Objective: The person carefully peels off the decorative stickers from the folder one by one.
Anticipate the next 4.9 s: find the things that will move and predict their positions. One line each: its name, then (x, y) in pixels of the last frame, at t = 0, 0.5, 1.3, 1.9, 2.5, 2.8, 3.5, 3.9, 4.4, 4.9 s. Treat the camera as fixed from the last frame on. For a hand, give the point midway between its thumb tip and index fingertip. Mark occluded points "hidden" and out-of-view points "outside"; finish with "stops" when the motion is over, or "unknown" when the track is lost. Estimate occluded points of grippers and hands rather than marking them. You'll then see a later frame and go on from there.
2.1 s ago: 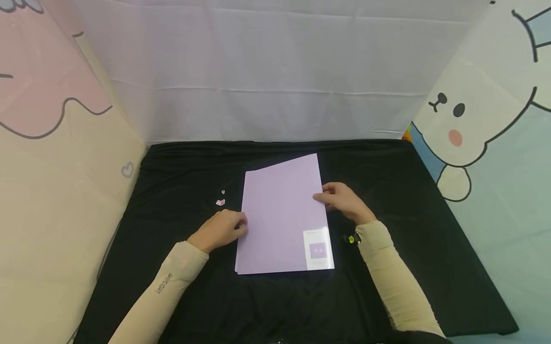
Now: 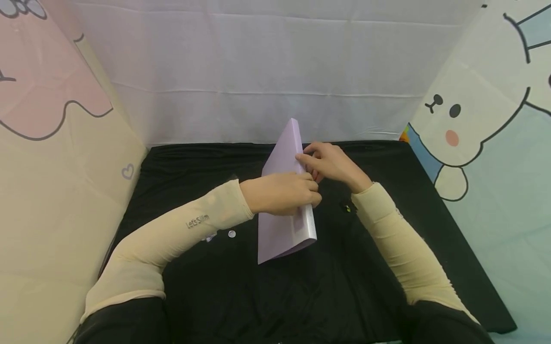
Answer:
purple folder: (287, 193) (287, 188) (289, 187) (295, 184) (292, 202) (294, 208) stops
left hand: (304, 206) (291, 187) (284, 172) (261, 181) (258, 212) (258, 216) (263, 221) (267, 227) (266, 241) (267, 235)
right hand: (299, 157) (304, 196) (303, 221) (328, 210) (333, 216) (338, 219) (332, 208) (312, 202) (301, 197) (290, 191)

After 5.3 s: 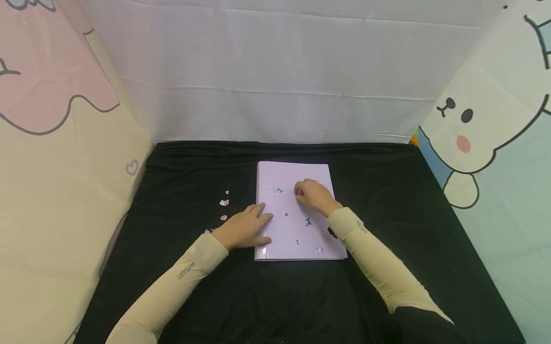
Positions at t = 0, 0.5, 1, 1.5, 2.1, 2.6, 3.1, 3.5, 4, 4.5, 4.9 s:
small pink and white sticker: hidden hidden hidden hidden hidden hidden (295, 196) (312, 195) (330, 194) (347, 193) (346, 193)
left hand: (270, 227) (269, 226) (267, 225) (267, 225) (267, 221) (266, 216) stops
right hand: (295, 195) (295, 197) (295, 196) (293, 195) (295, 197) (296, 195) (295, 195) (295, 194) (315, 187) (354, 193) (361, 194)

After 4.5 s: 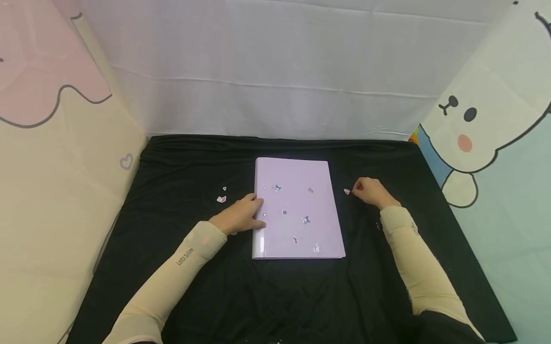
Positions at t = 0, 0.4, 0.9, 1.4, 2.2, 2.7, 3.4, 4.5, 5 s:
teal cartoon character sticker: (277, 187) (277, 187) (277, 187) (277, 187) (277, 187) (277, 193) (276, 191) (344, 194) (354, 198)
right hand: (354, 190) (361, 192) (346, 188) (303, 184) (276, 186) (276, 189) (275, 186) (345, 191) (365, 197)

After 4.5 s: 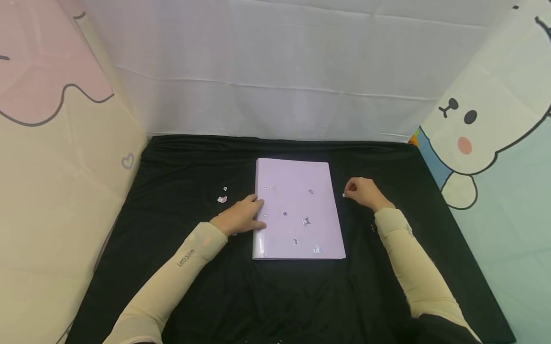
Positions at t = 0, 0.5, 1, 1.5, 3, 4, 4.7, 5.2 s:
teal cartoon character sticker: (344, 195) (355, 199) stops
right hand: (346, 192) (366, 198) (357, 195) (324, 192) (308, 191) stops

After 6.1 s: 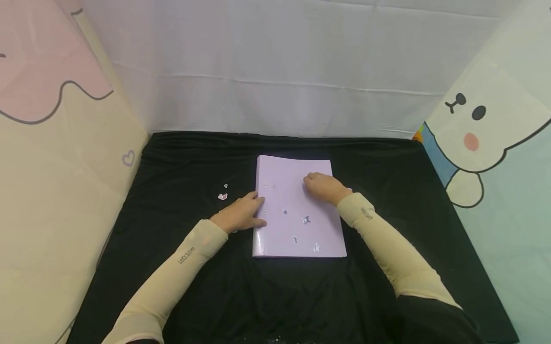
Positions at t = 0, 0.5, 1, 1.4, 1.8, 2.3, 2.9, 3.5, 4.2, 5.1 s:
small purple sticker: hidden hidden (336, 183) (358, 180) (368, 182) stops
right hand: (310, 185) (312, 187) (339, 183) (361, 180) (375, 184) (355, 186) (293, 205) (283, 212) stops

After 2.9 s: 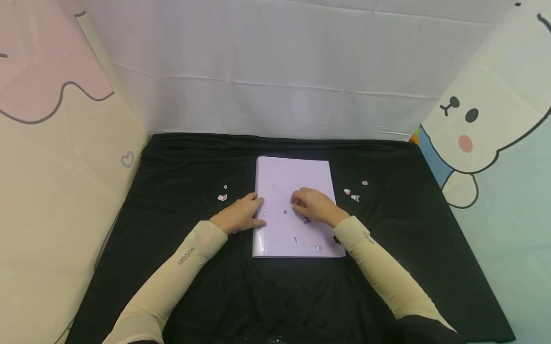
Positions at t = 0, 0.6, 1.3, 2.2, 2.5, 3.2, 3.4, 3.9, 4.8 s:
small round purple sticker: (285, 212) hidden hidden (284, 214) (295, 212) (316, 208) (337, 211) (348, 211) (348, 211)
right hand: (292, 205) (282, 212) (282, 214) (283, 213) (284, 210) (317, 205) (337, 208) (360, 212) (320, 212)

